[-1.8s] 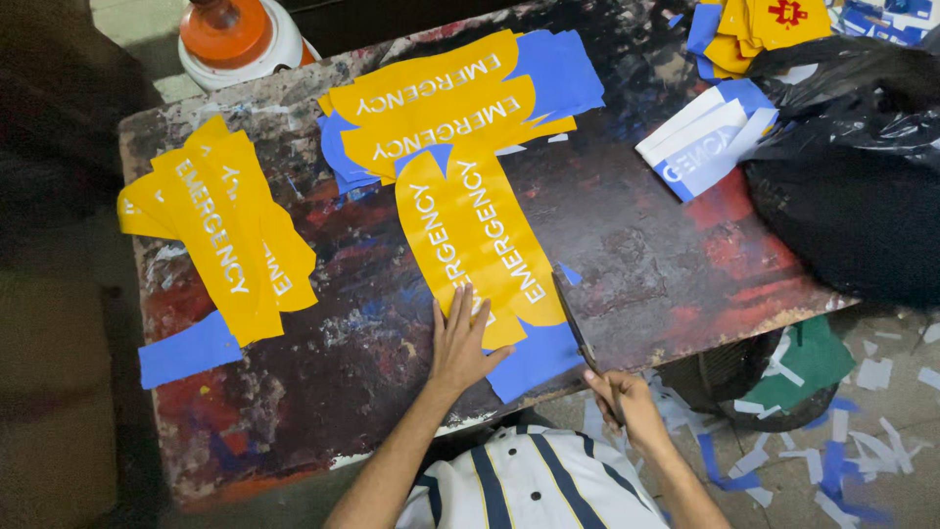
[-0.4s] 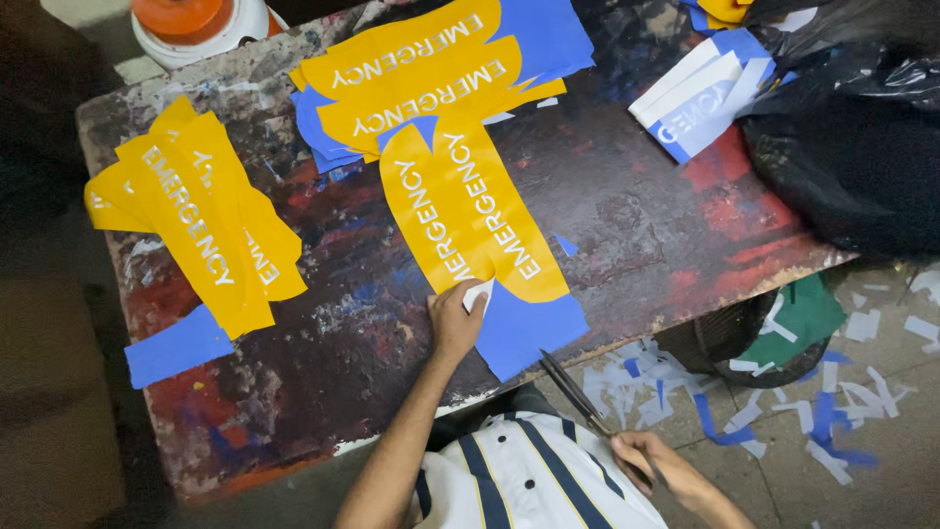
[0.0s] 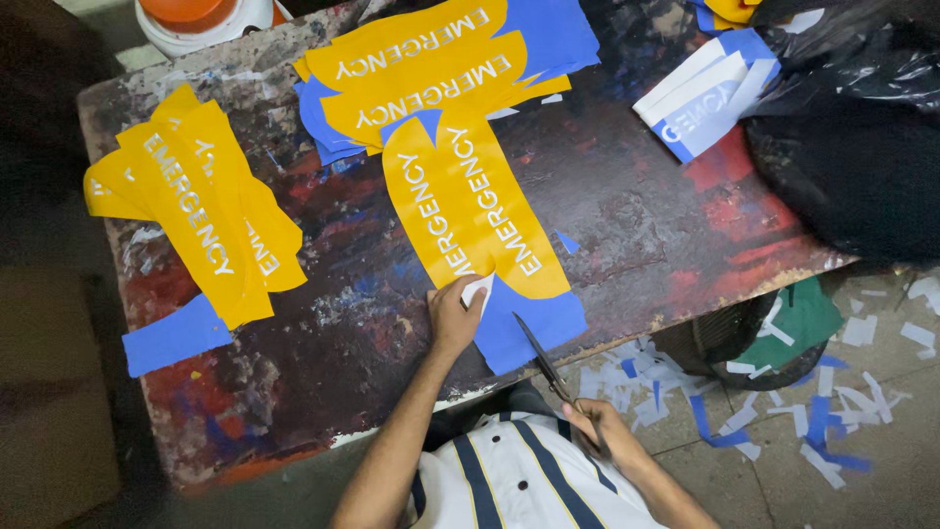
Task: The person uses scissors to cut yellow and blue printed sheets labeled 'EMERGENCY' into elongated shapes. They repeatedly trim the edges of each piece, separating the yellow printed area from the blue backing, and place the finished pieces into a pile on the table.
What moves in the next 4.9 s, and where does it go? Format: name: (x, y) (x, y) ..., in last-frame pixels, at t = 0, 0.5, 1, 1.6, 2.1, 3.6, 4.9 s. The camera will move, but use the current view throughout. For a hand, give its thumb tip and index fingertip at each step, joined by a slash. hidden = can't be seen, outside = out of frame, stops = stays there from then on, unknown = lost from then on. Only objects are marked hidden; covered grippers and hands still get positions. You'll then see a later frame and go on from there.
large metal scissors: (562, 391) (559, 394) (541, 368) (541, 367) (541, 365) (558, 343) (517, 353)
left hand: (483, 291)/(479, 279) (483, 290)/(480, 279) (485, 291)/(480, 279) (484, 291)/(481, 280) (485, 289)/(479, 280) (481, 286)/(475, 264) (466, 290)/(462, 266)
right hand: (566, 404)/(579, 432) (558, 409)/(574, 438) (538, 379)/(559, 411) (537, 380)/(558, 410) (535, 378)/(554, 405) (559, 360)/(577, 388) (520, 368)/(536, 398)

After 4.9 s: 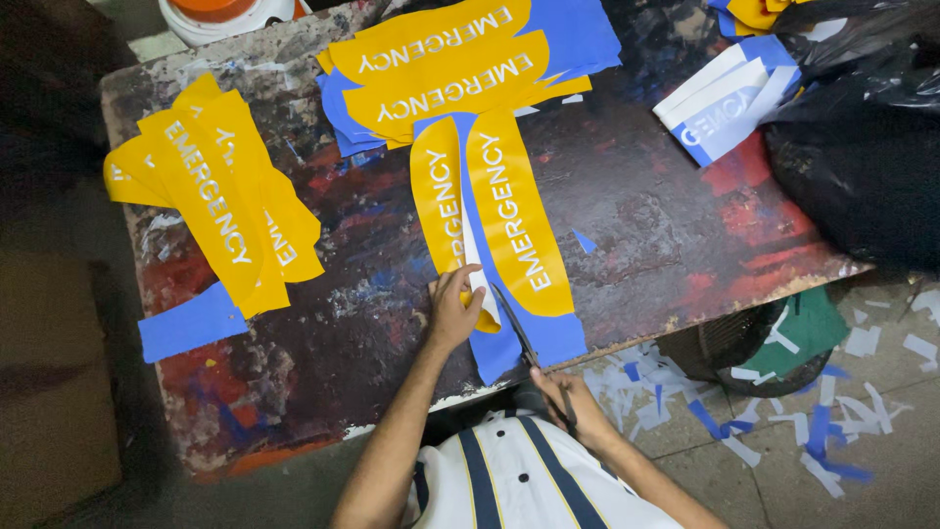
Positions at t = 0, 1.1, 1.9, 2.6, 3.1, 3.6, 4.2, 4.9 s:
large metal scissors: (532, 357) (522, 349) (517, 338) (515, 331) (512, 321) (518, 335) (513, 343) (495, 327)
yellow EMERGENCY piece: (445, 220) (446, 218) (442, 221) (441, 220) (442, 231) (450, 249) (431, 273) (431, 275)
yellow EMERGENCY piece with blue backing: (515, 217) (515, 220) (510, 219) (509, 219) (511, 224) (514, 236) (496, 247) (496, 247)
left hand: (482, 292)/(479, 268) (481, 292)/(477, 264) (481, 293)/(473, 264) (481, 294)/(473, 265) (485, 304)/(477, 274) (490, 234)/(439, 212) (438, 266)/(413, 237) (432, 264)/(414, 238)
right hand: (535, 372)/(550, 403) (520, 363)/(539, 392) (509, 349)/(528, 379) (503, 336)/(520, 366) (504, 328)/(526, 356) (508, 344)/(533, 370) (508, 362)/(537, 385) (489, 342)/(516, 369)

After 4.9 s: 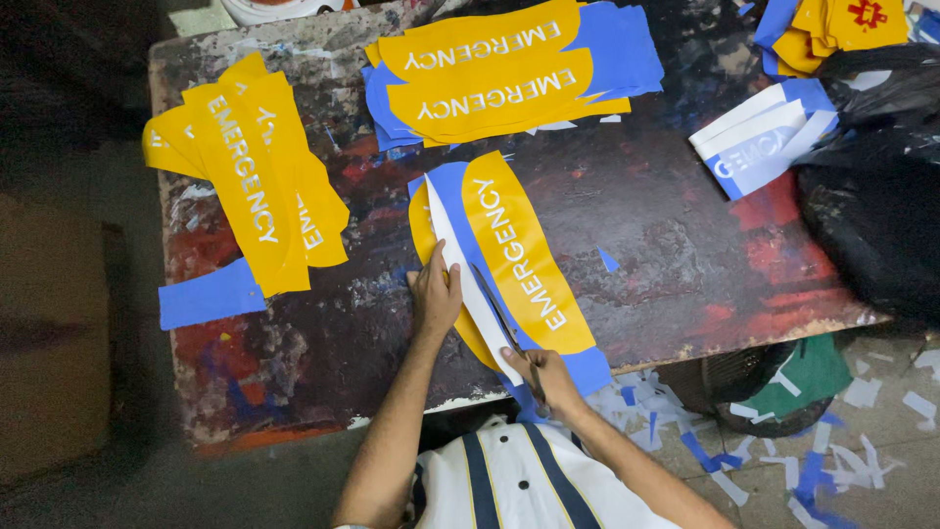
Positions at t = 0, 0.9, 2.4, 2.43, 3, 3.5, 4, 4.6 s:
large metal scissors: (514, 338) (508, 325) (491, 301) (491, 300) (488, 296) (476, 284) (478, 277) (460, 260)
yellow EMERGENCY piece with blue backing: (523, 259) (518, 253) (512, 247) (511, 246) (509, 243) (507, 242) (508, 238) (501, 234)
right hand: (506, 352)/(530, 382) (496, 340)/(528, 364) (484, 312)/(511, 338) (483, 311)/(509, 338) (475, 308)/(498, 334) (465, 292)/(489, 317) (470, 289)/(502, 313) (458, 269)/(485, 295)

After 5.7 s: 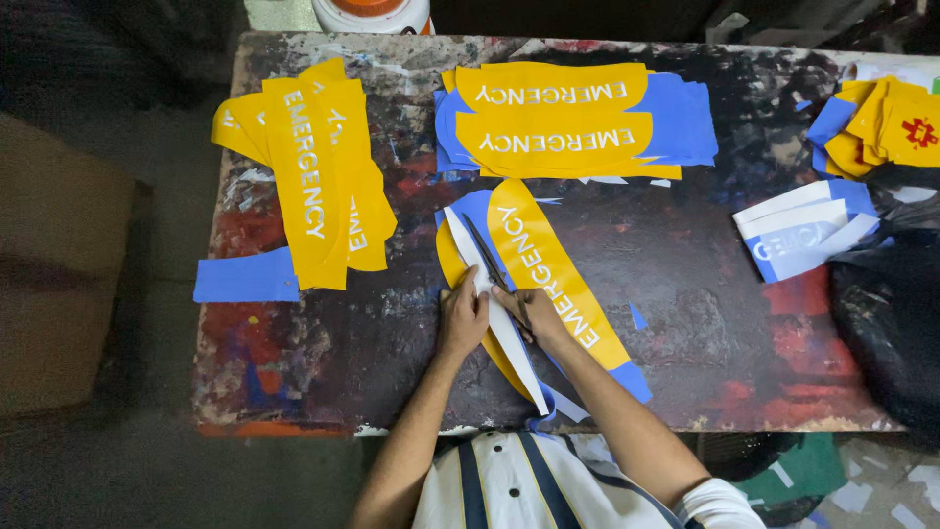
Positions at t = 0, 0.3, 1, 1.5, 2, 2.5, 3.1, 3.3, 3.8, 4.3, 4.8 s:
large metal scissors: (501, 281) (491, 262) (643, 295) (696, 332) (658, 373) (649, 383) (642, 387) (641, 387) (618, 437) (591, 401) (589, 391)
yellow EMERGENCY piece: (482, 309) (481, 310) (493, 314) (494, 318) (508, 348) (508, 341) (500, 341) (503, 342) (498, 344) stops
yellow EMERGENCY piece with blue backing: (549, 278) (554, 281) (682, 326) (748, 357) stops
left hand: (484, 294)/(477, 267) (485, 296)/(475, 268) (502, 300)/(492, 271) (508, 336)/(521, 320) (618, 348)/(599, 312) (618, 344)/(603, 336) (579, 328)/(584, 327) (578, 334)/(580, 328) (584, 342)/(585, 332) stops
right hand: (494, 289)/(518, 320) (485, 267)/(507, 298) (633, 302)/(648, 337) (687, 347)/(690, 382) (655, 389)/(656, 423) (648, 402)/(654, 433) (639, 404)/(651, 439) (637, 404)/(647, 439) (620, 456)/(616, 492) (588, 413)/(585, 449) (586, 405)/(586, 443)

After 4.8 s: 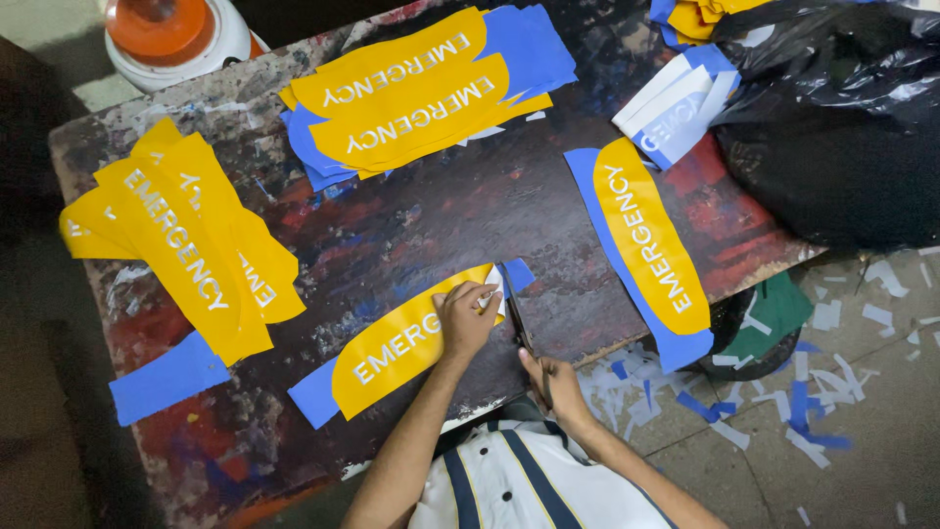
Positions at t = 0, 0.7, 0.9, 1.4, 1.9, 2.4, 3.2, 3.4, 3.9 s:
large metal scissors: (523, 336) (604, 320) (597, 322) (570, 317) (579, 325) (572, 330) (536, 317) (537, 316) (550, 348)
yellow EMERGENCY piece: (414, 335) (422, 335) (435, 327) (456, 335) (435, 337) (424, 345) (414, 363) stops
left hand: (499, 296)/(496, 289) (507, 294)/(504, 287) (529, 328)/(541, 318) (429, 330)/(377, 307) (456, 285)/(413, 248) (464, 352)/(463, 316) (465, 281)/(467, 273) (465, 285)/(461, 284) (472, 294)/(463, 278)
right hand: (524, 351)/(538, 385) (603, 333)/(601, 360) (597, 340)/(599, 369) (575, 336)/(581, 363) (582, 345)/(593, 376) (575, 350)/(586, 380) (534, 330)/(551, 355) (535, 330)/(551, 355) (556, 363)/(574, 393)

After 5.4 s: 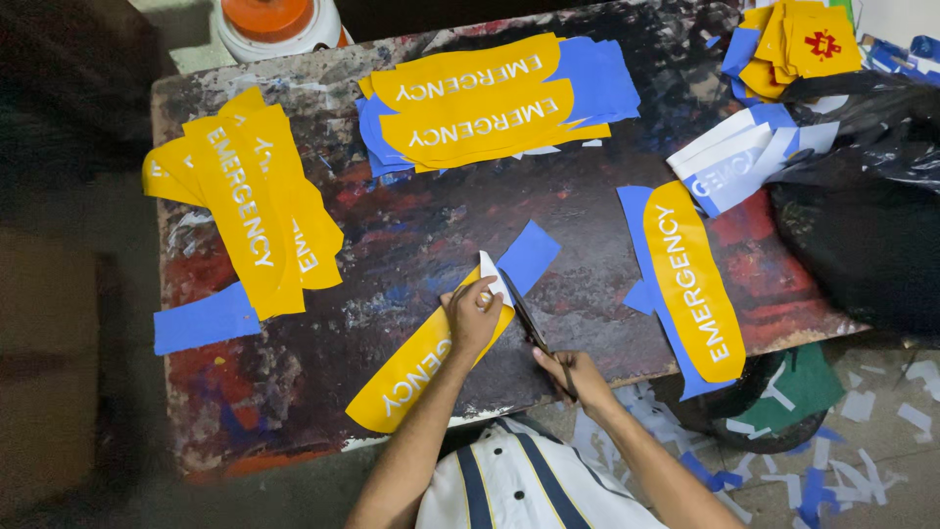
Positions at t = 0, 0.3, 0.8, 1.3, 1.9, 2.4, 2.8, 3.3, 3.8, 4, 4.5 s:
large metal scissors: (538, 338) (532, 325) (577, 330) (594, 345) (636, 383) (693, 412) (651, 370) (618, 385) (639, 416) (634, 429) (620, 442)
yellow EMERGENCY piece: (430, 354) (429, 354) (431, 341) (369, 293) (266, 223) stops
yellow EMERGENCY piece with blue backing: (690, 284) (690, 284) (690, 284) (690, 284) (690, 284) (672, 268) (525, 248) (559, 264) stops
blue rectangular offcut: hidden hidden (546, 260) (546, 260) (546, 260) (553, 255) (640, 385) stops
left hand: (501, 295)/(496, 281) (500, 295)/(495, 280) (473, 316)/(450, 279) (359, 270)/(349, 260) (478, 174)/(466, 143) (631, 274)/(647, 241) (520, 328)/(499, 283) (565, 349)/(563, 300) (605, 362)/(595, 316) (591, 355)/(594, 325) (582, 346)/(590, 320)
right hand: (538, 352)/(557, 380) (532, 335)/(556, 365) (579, 341)/(584, 372) (597, 361)/(601, 394) (639, 403)/(640, 438) (690, 435)/(681, 464) (653, 393)/(649, 425) (619, 406)/(619, 436) (637, 437)/(634, 466) (632, 451)/(629, 480) (624, 462)/(622, 491)

